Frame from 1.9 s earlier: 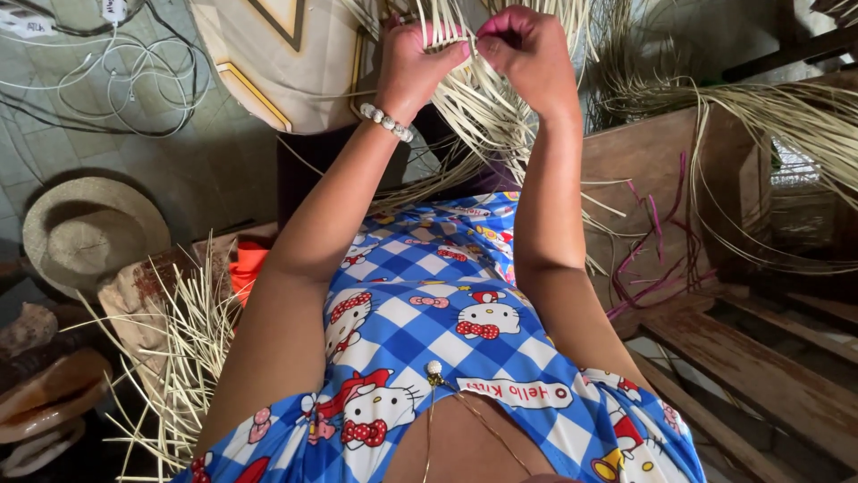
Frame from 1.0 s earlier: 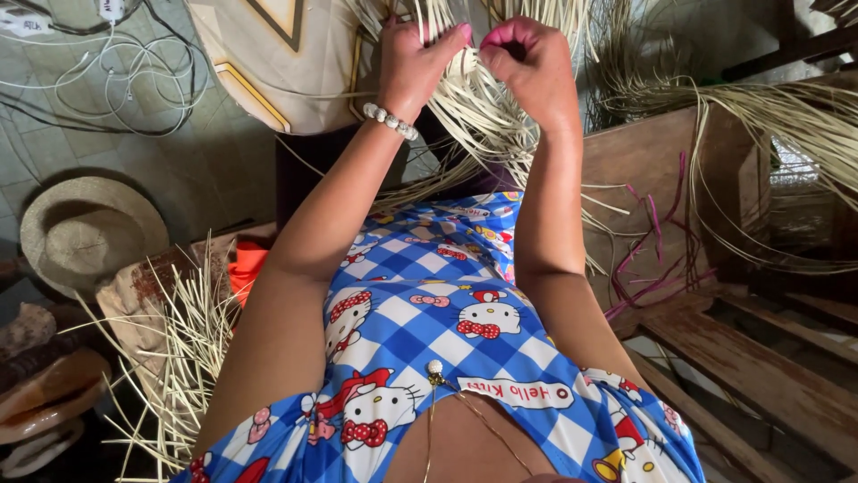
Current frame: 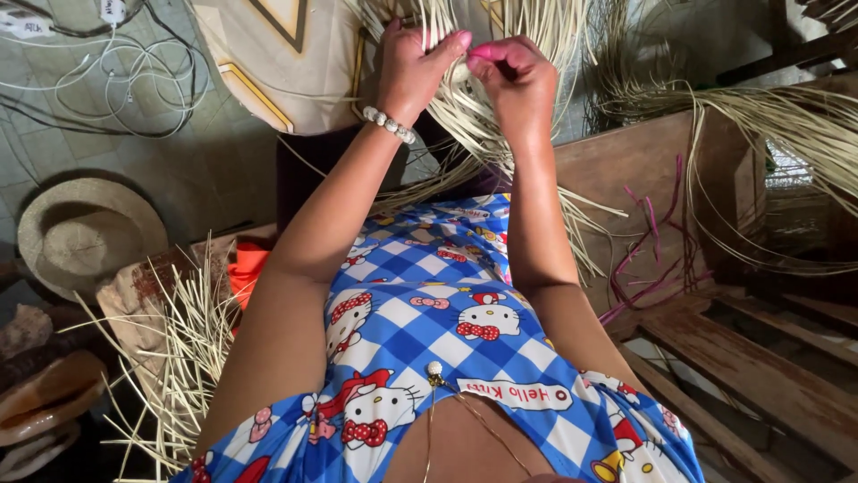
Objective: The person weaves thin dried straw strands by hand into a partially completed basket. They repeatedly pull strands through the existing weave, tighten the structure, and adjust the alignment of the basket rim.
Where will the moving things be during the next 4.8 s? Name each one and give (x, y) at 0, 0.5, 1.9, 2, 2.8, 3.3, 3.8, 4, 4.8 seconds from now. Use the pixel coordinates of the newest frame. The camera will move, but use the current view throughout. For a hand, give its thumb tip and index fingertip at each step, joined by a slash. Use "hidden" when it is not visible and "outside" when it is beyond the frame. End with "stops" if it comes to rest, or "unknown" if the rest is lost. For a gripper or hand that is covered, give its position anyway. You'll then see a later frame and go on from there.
partially woven straw basket: (461, 75) (458, 77) (458, 83) (457, 84) (466, 84) (470, 86) (468, 80) (462, 75) (436, 74)
left hand: (471, 36)/(436, 74) (469, 34)/(434, 72) (463, 41)/(433, 75) (465, 42)/(434, 77) (471, 62)/(454, 78) (475, 61)/(437, 85) (471, 58)/(440, 79) (469, 55)/(463, 52) (431, 45)/(425, 26)
right hand: (469, 61)/(473, 55) (475, 61)/(472, 61) (464, 79)/(466, 75) (462, 85)/(470, 83) (481, 75)/(478, 70) (495, 71)/(495, 74) (452, 110)/(453, 95) (483, 95)/(481, 97) (421, 116)/(414, 112)

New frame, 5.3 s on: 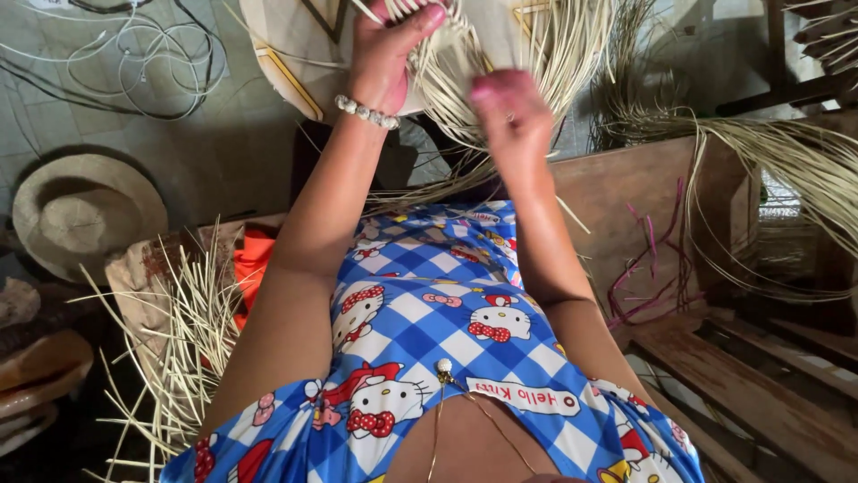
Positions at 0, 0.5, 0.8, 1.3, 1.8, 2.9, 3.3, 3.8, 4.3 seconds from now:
partially woven straw basket: (442, 54) (450, 58) (460, 68) (416, 117) (454, 87) (454, 72) (445, 83) (446, 77) (450, 70)
left hand: (438, 15)/outside (438, 33)/(430, 4) (362, 2)/outside (464, 30)/outside outside unknown
right hand: (485, 86)/(475, 95) (433, 117)/(413, 116) (448, 103)/(467, 139) (466, 147)/(449, 142) (438, 120)/(457, 141) (437, 118)/(453, 127) (436, 126)/(455, 126) (449, 24)/(454, 16) outside

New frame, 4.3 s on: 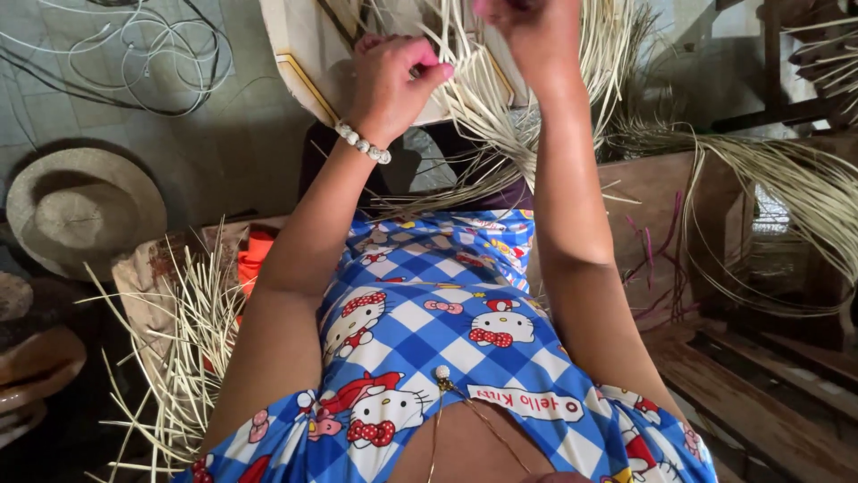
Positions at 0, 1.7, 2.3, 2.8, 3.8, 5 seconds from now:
partially woven straw basket: (472, 86) (479, 84) (468, 69) (466, 78) (472, 101) (462, 90)
left hand: (453, 66)/(438, 73) (471, 59)/(442, 81) (458, 33)/(435, 53) (474, 44)/(475, 42) (470, 78)/(450, 65) (455, 77)/(434, 76)

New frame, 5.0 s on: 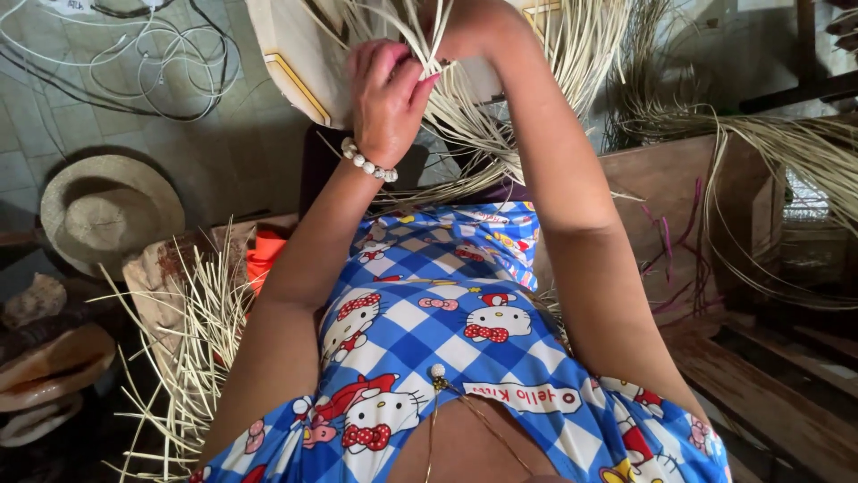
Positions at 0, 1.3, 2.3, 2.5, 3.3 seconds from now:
partially woven straw basket: (449, 83) (448, 68) (433, 61) (430, 66) (429, 69)
left hand: (440, 70)/(417, 71) (431, 29)/(414, 27) (433, 20)/(421, 37) (437, 38)/(414, 49) (430, 37)/(417, 45)
right hand: (426, 57)/(432, 54) (440, 16)/(451, 28) (429, 76)/(429, 69) (429, 74)/(428, 65) (439, 77)/(429, 76)

